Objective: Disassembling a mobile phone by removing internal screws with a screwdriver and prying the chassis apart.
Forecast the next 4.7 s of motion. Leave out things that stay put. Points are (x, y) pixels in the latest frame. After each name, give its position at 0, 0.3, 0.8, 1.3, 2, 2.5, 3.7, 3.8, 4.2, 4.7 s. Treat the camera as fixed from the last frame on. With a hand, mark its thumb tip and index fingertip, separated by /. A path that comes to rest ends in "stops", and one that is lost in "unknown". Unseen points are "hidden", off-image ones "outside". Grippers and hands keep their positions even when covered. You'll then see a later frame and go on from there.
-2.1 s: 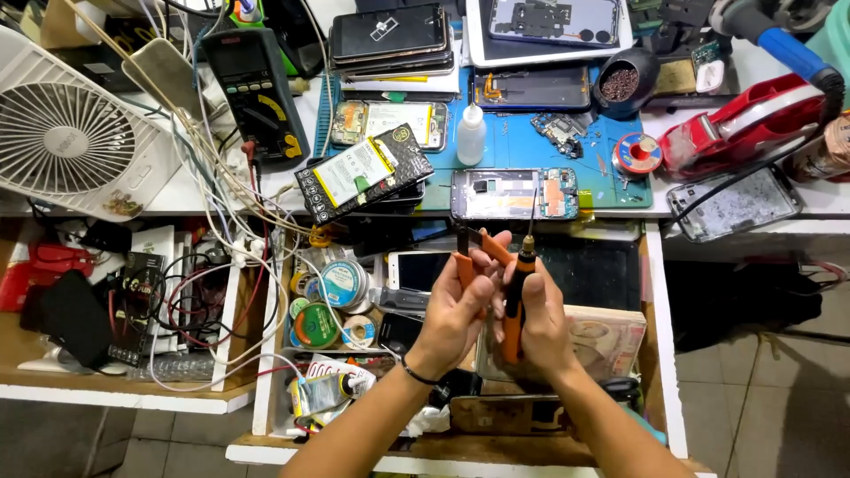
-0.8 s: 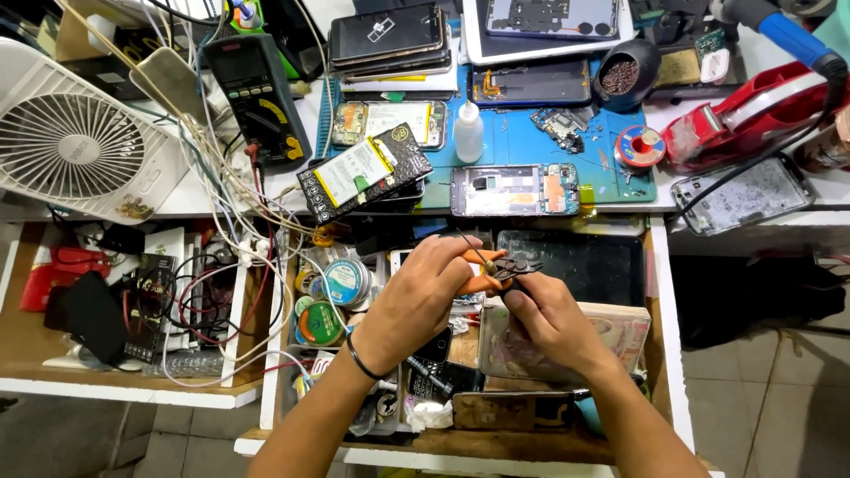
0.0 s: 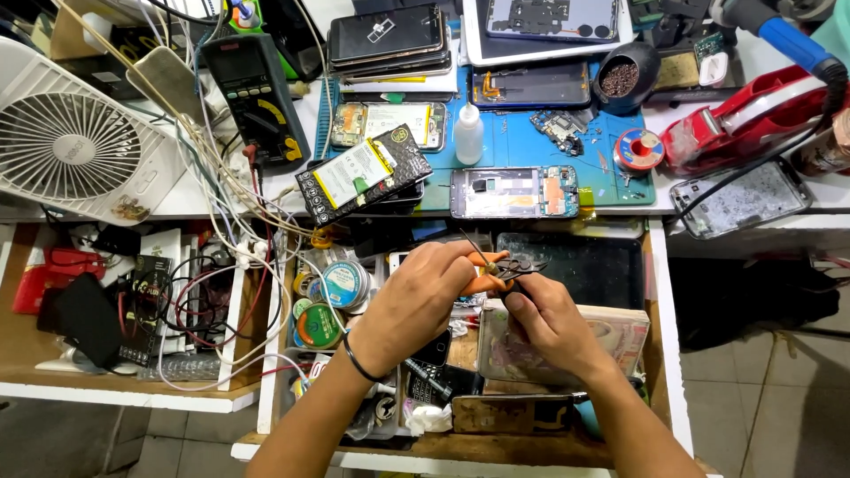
orange-handled cutting pliers: (494, 271) (495, 269) (482, 290) (475, 329) (499, 366) (487, 381) stops
orange and black rotary tool: (507, 285) (507, 284) (498, 319) (504, 366) (587, 264) (502, 277) (528, 234) (512, 241) (496, 262) (467, 239)
stripped phone chassis: (514, 193) (514, 193) (514, 193) (514, 193) (514, 193) (514, 193) (567, 214) (563, 243) (545, 263) (550, 247)
left hand: (478, 274)/(473, 282) (476, 273)/(475, 281) (489, 301)/(477, 289) (468, 325)/(442, 316) (471, 372)/(491, 349) (494, 318)/(484, 266) (540, 280)/(514, 244) (541, 301)/(508, 270) (526, 300)/(506, 295) (520, 258)/(492, 259)
right hand: (512, 292)/(502, 298) (515, 295)/(503, 302) (505, 313)/(485, 335) (515, 348)/(488, 378) (636, 234)/(589, 227) (504, 286)/(493, 265) (556, 274)/(550, 227) (567, 289)/(537, 213) (552, 266)/(509, 263) (561, 257)/(517, 225)

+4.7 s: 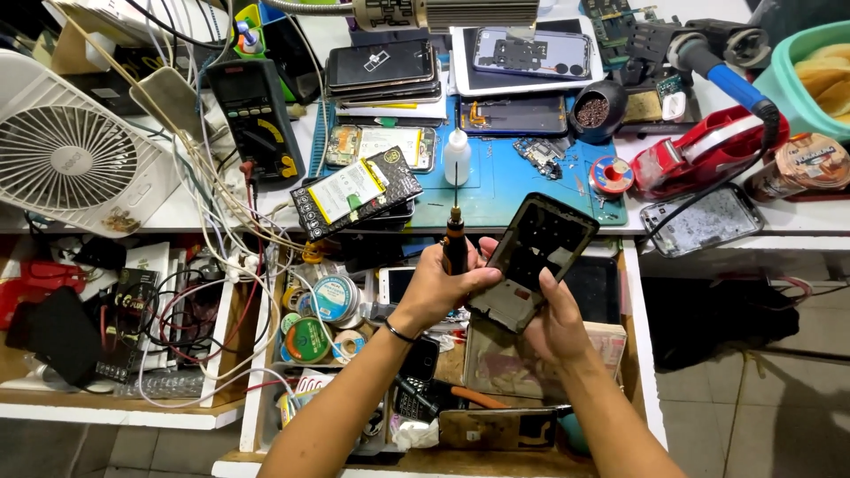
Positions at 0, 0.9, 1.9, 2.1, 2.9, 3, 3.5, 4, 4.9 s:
orange and black rotary tool: (454, 255) (426, 257) (455, 261) (448, 263) (477, 292) (477, 292) (476, 282) (473, 278) (469, 270)
stripped phone chassis: (531, 263) (579, 239) (569, 239) (568, 240) (584, 240) (583, 241) (573, 240) (562, 244) (550, 249)
left hand: (504, 274)/(477, 274) (454, 287)/(431, 227) (470, 317)/(442, 230) (468, 320)/(439, 230) (476, 314)/(484, 269) (474, 312)/(482, 267) (472, 304)/(476, 261) (472, 303)/(481, 262) (467, 298)/(474, 258)
right hand: (542, 271)/(500, 242) (604, 255)/(556, 203) (619, 242)/(545, 207) (616, 244)/(543, 208) (627, 252)/(564, 209) (626, 251)/(563, 208) (617, 247)/(555, 208) (601, 251)/(541, 214) (597, 252)/(526, 220)

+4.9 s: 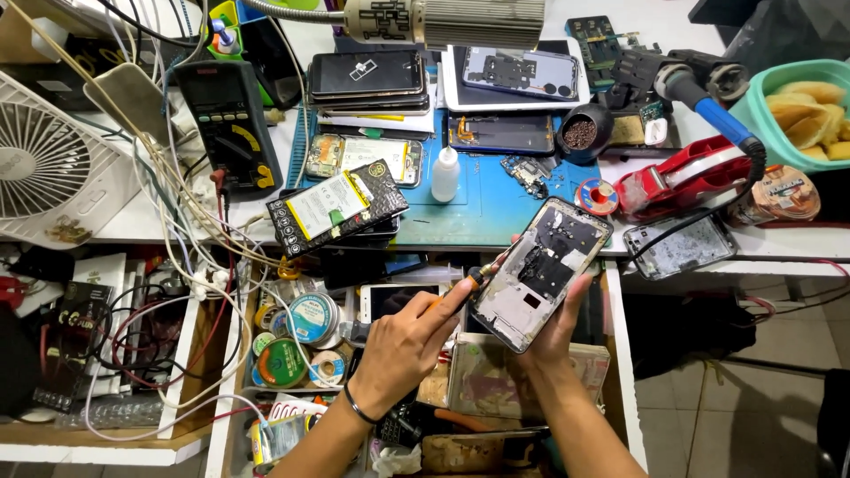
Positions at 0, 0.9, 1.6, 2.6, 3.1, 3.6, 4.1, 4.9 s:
orange and black rotary tool: (458, 292) (459, 291) (442, 285) (446, 304) stops
stripped phone chassis: (542, 274) (540, 274) (545, 274) (570, 265) (568, 267) (558, 271) (556, 269) (546, 276)
left hand: (455, 321)/(464, 279) (455, 319)/(464, 280) (444, 310)/(445, 268) (448, 320)/(447, 281) stops
right hand: (590, 278)/(517, 241) (586, 280)/(514, 242) (592, 278)/(518, 240) (612, 281)/(555, 230) (618, 276)/(548, 231) (607, 274)/(530, 235) (607, 271)/(532, 234) (597, 273)/(517, 240)

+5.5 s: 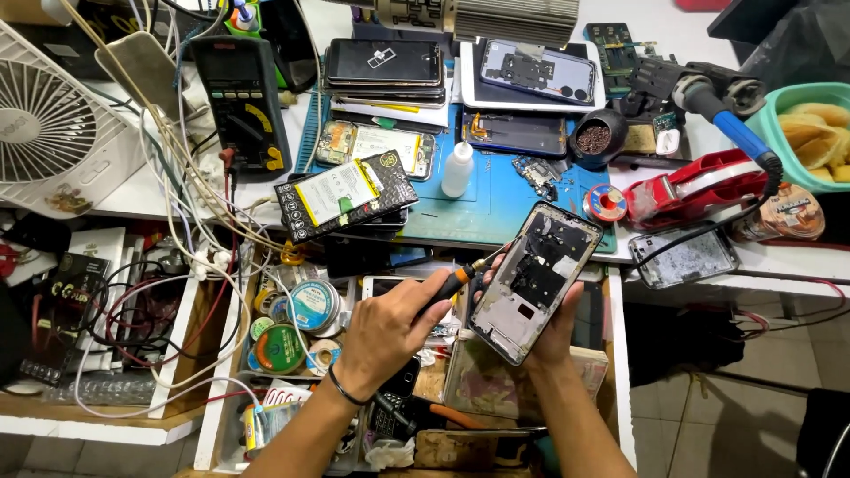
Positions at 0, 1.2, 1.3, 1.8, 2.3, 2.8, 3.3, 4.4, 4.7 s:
stripped phone chassis: (535, 283) (529, 280) (530, 280) (531, 282) (530, 284) (528, 290) (520, 293) (577, 271) (584, 267)
left hand: (449, 303)/(451, 273) (447, 303)/(449, 268) (447, 304)/(449, 269) (444, 303)/(445, 265) (445, 303)/(446, 265) (443, 303)/(445, 262) (441, 299)/(439, 265) (454, 311)/(447, 284) (456, 313)/(441, 297)
right hand: (583, 284)/(506, 245) (567, 290)/(505, 246) (566, 290)/(506, 247) (569, 290)/(507, 247) (573, 288)/(501, 249) (575, 288)/(494, 253) (573, 286)/(487, 257) (626, 275)/(558, 234) (630, 279)/(570, 232)

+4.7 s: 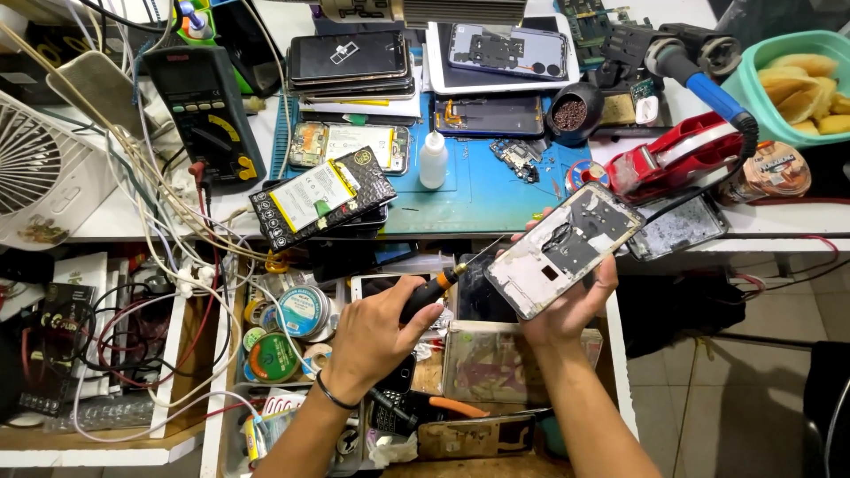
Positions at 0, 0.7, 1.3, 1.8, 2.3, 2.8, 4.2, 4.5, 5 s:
orange and black rotary tool: (422, 296) (409, 297) (405, 296) (448, 310) (415, 272) (401, 285) (375, 277) (366, 282) (376, 274)
stripped phone chassis: (564, 250) (531, 256) (492, 295) (508, 366) (538, 304) (537, 297) (533, 291) (529, 296) (524, 303)
left hand: (438, 309)/(424, 293) (451, 328)/(420, 297) (437, 336)/(417, 293) (437, 357)/(469, 296) (425, 292)/(428, 257) (412, 298)/(406, 273) (385, 285)/(390, 251) (373, 290)/(385, 259) (383, 284)/(394, 253)
right hand: (610, 258)/(548, 215) (555, 289)/(532, 225) (537, 278)/(446, 263) (519, 291)/(464, 339) (582, 270)/(481, 239) (583, 265)/(494, 227) (555, 240)/(473, 234) (545, 245)/(466, 236) (539, 244)/(462, 270)

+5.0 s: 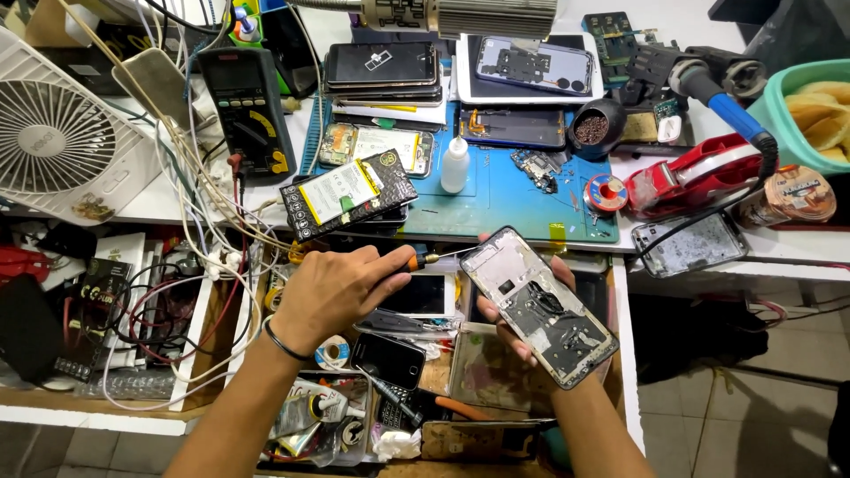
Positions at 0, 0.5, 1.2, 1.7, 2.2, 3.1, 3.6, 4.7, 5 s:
orange and black rotary tool: (396, 268) (405, 255) (411, 248) (411, 257) (422, 283) (427, 275) (437, 287) (439, 289) (436, 280)
stripped phone chassis: (538, 307) (537, 308) (534, 310) (535, 291) (544, 273) (559, 265) (555, 266) (553, 276) (555, 269)
left hand: (402, 278)/(414, 250) (414, 262)/(430, 234) (420, 255)/(435, 228) (428, 261)/(430, 238) (430, 291)/(440, 263) (438, 288)/(438, 254) (445, 295)/(452, 270) (444, 299)/(452, 274) (443, 292)/(447, 264)
right hand: (556, 251)/(479, 271) (554, 256)/(477, 282) (550, 253)/(474, 296) (577, 275)/(505, 249) (570, 282)/(548, 215) (600, 276)/(572, 217) (588, 278)/(570, 216) (605, 278)/(548, 222) (602, 272)/(557, 218)

